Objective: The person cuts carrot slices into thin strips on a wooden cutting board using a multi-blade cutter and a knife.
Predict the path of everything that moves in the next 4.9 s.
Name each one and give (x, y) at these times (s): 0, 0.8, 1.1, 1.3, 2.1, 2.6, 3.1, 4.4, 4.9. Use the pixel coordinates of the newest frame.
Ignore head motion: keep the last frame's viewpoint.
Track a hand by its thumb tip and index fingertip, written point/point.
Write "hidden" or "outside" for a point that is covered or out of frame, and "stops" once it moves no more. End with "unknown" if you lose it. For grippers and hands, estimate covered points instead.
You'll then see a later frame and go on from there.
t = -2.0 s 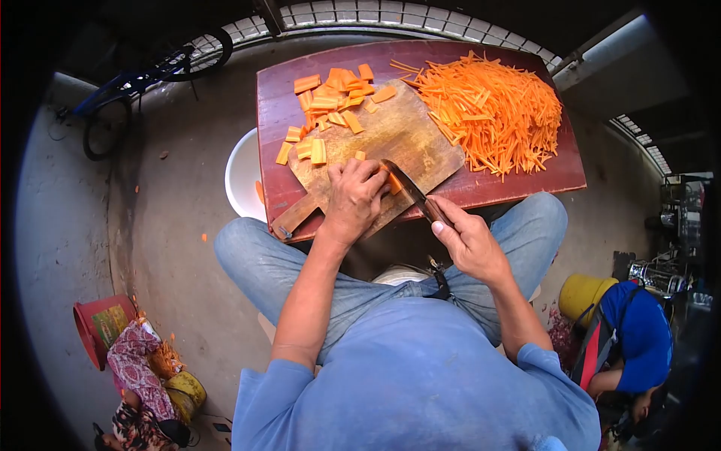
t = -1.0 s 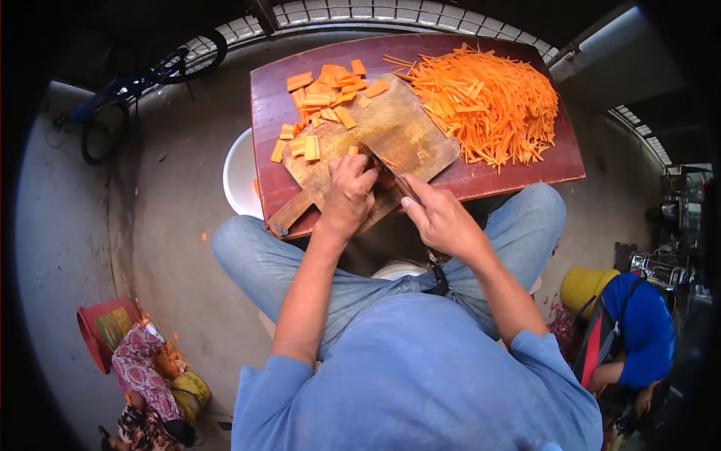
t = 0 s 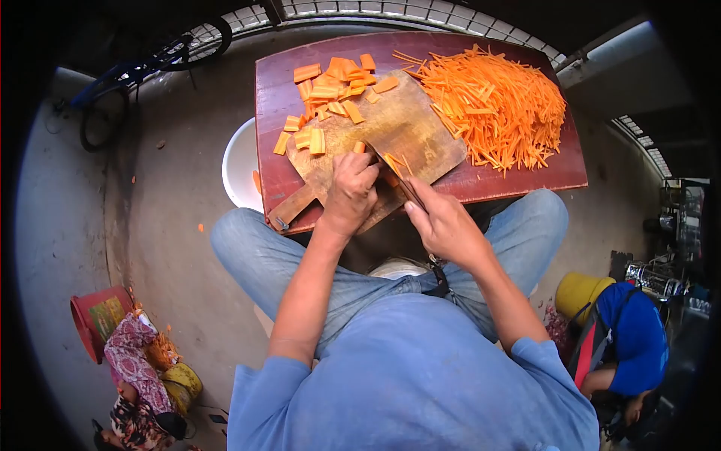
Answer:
cleaver knife with wooden handle: (398, 177) (401, 177) (400, 177) (399, 182) (398, 180) (401, 179) (416, 194) (445, 147) (448, 150)
stack of carrot slices: (384, 173) (389, 177) (388, 174) (388, 175) (388, 175) (386, 174) (388, 182) (443, 139) (440, 141)
left hand: (370, 180)/(380, 167) (370, 180)/(380, 168) (369, 181)/(380, 168) (370, 182)/(378, 171) (372, 179)/(377, 173) (374, 175)/(375, 173) (356, 162)/(357, 149) (366, 159)/(365, 134) (409, 152)/(415, 126)
right hand: (410, 204)/(406, 180) (415, 204)/(411, 182) (416, 201)/(411, 181) (416, 209)/(412, 190) (414, 207)/(410, 186) (420, 202)/(415, 182) (434, 207)/(424, 198) (459, 189)/(458, 156) (458, 187)/(448, 163)

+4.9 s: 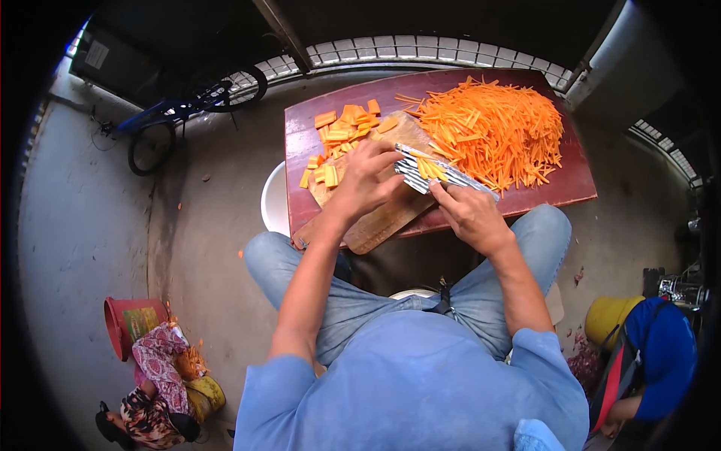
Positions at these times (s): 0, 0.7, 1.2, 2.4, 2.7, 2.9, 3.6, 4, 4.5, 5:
cleaver knife with wooden handle: (434, 175) (491, 168) (464, 163) (423, 187) (418, 188) (404, 195) (398, 195) (393, 194) stops
left hand: (399, 179)/(401, 157) (476, 161)/(479, 126) (429, 130)/(422, 110) (399, 201)/(401, 185) (399, 201)/(397, 192) (395, 201)/(392, 191) (384, 207)/(390, 194) stops
right hand: (447, 207)/(434, 186) (476, 190)/(468, 173) (471, 193)/(463, 174) (439, 208)/(437, 186) (433, 207)/(430, 184) (419, 220)/(416, 199) (412, 222)/(412, 206) (406, 217)/(406, 203) stops

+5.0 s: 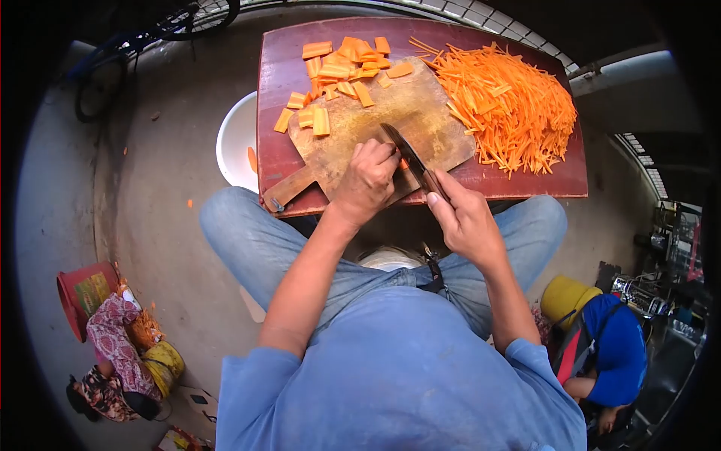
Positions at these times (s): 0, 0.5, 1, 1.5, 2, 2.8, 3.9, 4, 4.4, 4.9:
cleaver knife with wooden handle: (413, 162) (411, 163) (406, 154) (409, 157) (422, 152) (538, 112) (495, 127) (493, 126) (456, 153) (425, 171)
stack of carrot slices: hidden hidden hidden hidden hidden hidden (336, 72) (345, 77) (399, 155) (400, 155)
left hand: (390, 169)/(399, 158) (389, 169)/(396, 162) (390, 171)/(395, 164) (392, 170)/(395, 165) (389, 163)/(395, 157) (333, 127)/(330, 121) (332, 75)/(336, 65) (342, 74)/(345, 66) (389, 176)/(391, 150) (398, 174)/(393, 147)
right hand: (430, 196)/(428, 175) (429, 194)/(425, 174) (427, 181)/(422, 164) (427, 181)/(422, 166) (437, 180)/(434, 163) (541, 130)/(535, 119) (512, 145)/(496, 129) (510, 145)/(493, 127) (472, 182)/(460, 164) (439, 206)/(436, 177)

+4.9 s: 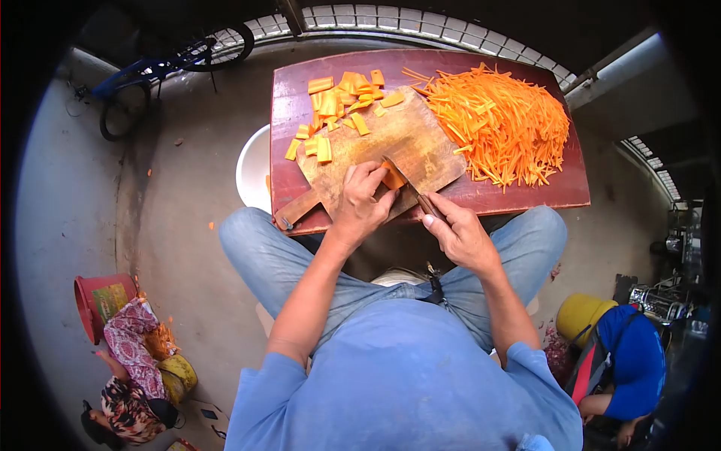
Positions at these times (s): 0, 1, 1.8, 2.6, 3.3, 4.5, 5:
cleaver knife with wooden handle: (411, 188) (407, 186) (400, 182) (396, 180) stops
left hand: (392, 194)/(385, 170) (390, 192)/(392, 171) (389, 192)/(388, 178) (379, 195)/(389, 178) stops
right hand: (425, 219)/(422, 193) (422, 216)/(420, 198) (417, 211)/(414, 192) (409, 207)/(406, 184) (410, 200)/(406, 182) stops

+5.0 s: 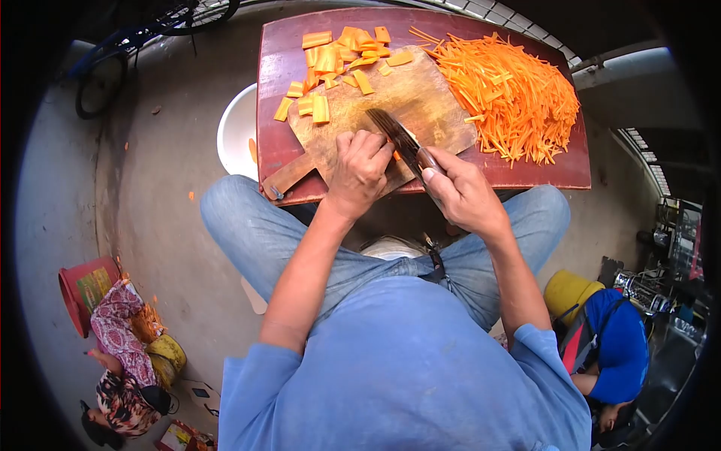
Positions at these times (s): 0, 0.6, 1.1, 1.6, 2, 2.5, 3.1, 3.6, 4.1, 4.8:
cleaver knife with wooden handle: (404, 144) (398, 142) (400, 167) (517, 91) (496, 94) (497, 111) (512, 120) (514, 100) (533, 120) (511, 110)
left hand: (383, 162)/(393, 145) (384, 160)/(390, 148) (364, 143)/(366, 137) (379, 147)/(381, 138) (397, 132)/(410, 122) (424, 122)/(430, 104) (436, 62)/(427, 52) (448, 62)/(440, 49) (507, 86)/(507, 52) (503, 76)/(495, 55)
right hand: (423, 172)/(416, 155) (416, 167)/(410, 148) (416, 181)/(403, 176) (527, 100)/(516, 88) (505, 114)/(494, 95) (503, 119)/(497, 121) (522, 129)/(510, 126) (513, 133)/(518, 103) (524, 138)/(524, 124) (516, 143)/(512, 114)

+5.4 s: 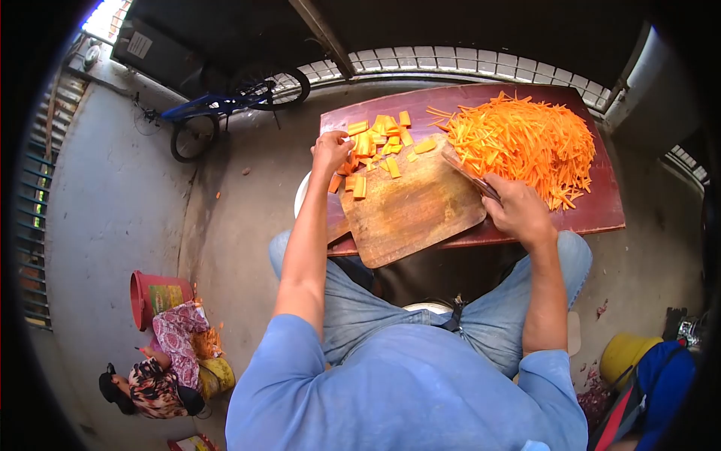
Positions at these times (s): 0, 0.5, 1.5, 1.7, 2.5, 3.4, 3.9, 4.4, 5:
cleaver knife with wooden handle: (473, 178) (470, 179) (440, 197) (441, 196) (456, 194) (455, 217) (432, 223) (425, 223) (422, 219)
stack of carrot slices: hidden (362, 133) (407, 188) (411, 189) (415, 187) (422, 210) stops
left hand: (355, 142)/(347, 135) (361, 138)/(360, 128) (406, 202)/(399, 175) (411, 202)/(405, 176) (418, 198)/(412, 180) (422, 226)/(418, 204) (418, 229)/(412, 209) (416, 225)/(415, 211) (409, 225)/(413, 211)
right hand: (487, 199)/(489, 184) (483, 201)/(484, 185) (454, 219)/(455, 204) (456, 220)/(455, 201) (467, 214)/(468, 201) (467, 244)/(466, 228) (445, 251)/(446, 235) (434, 254)/(438, 233) (431, 249)/(437, 231)

